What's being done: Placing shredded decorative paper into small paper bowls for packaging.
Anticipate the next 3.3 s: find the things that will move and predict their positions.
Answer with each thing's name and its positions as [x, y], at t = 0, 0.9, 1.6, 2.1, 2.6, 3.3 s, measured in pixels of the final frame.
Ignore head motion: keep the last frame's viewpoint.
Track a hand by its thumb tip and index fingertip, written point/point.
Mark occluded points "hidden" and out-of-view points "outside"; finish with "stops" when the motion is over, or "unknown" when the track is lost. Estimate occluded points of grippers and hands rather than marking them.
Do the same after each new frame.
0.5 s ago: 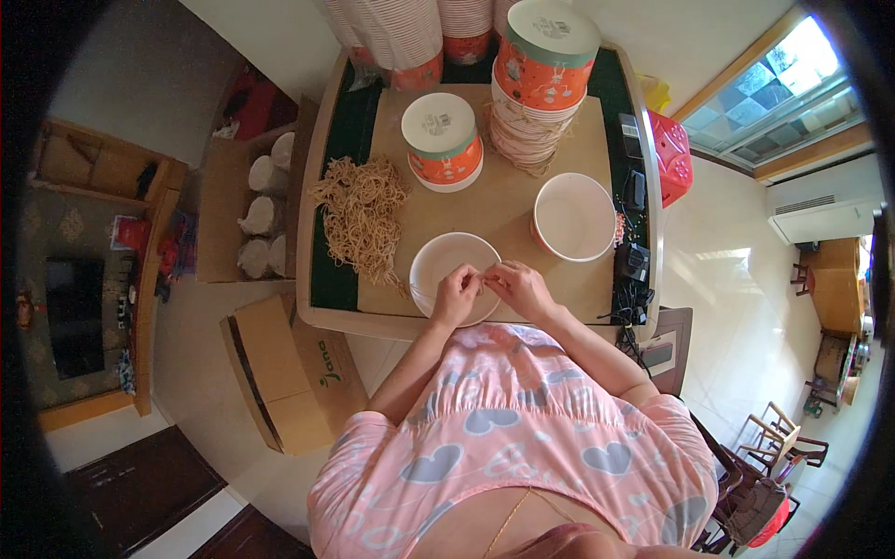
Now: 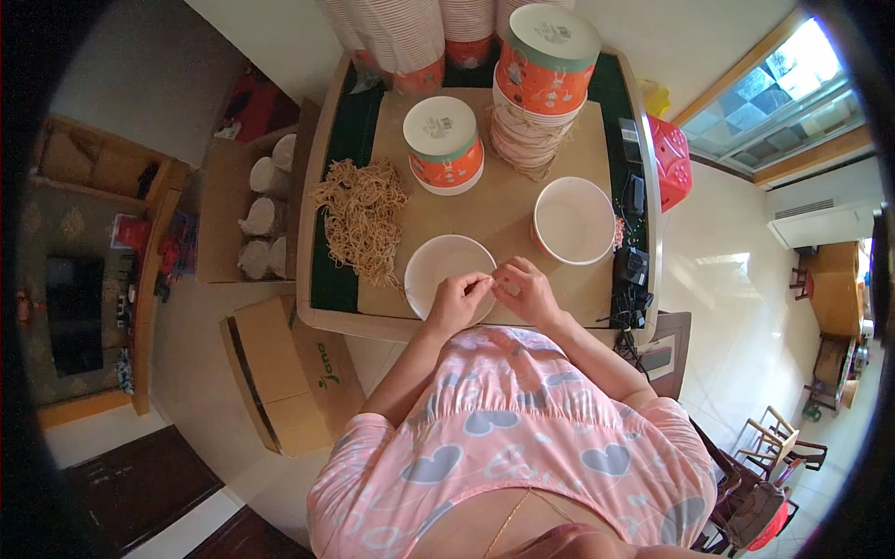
orange paper bowl with string handle: [449, 279] [452, 284] [463, 286] [475, 271] outside [548, 55]
left hand: [489, 281]/[491, 282] [509, 297]/[513, 306] [424, 262]/[429, 264] [432, 251]/[439, 250] [492, 10]/outside [426, 275]/[428, 270]
right hand: [498, 285]/[498, 278] [506, 277]/[509, 275] [505, 247]/[506, 248] [517, 253]/[515, 246] [620, 12]/[618, 14] [596, 224]/[599, 209]

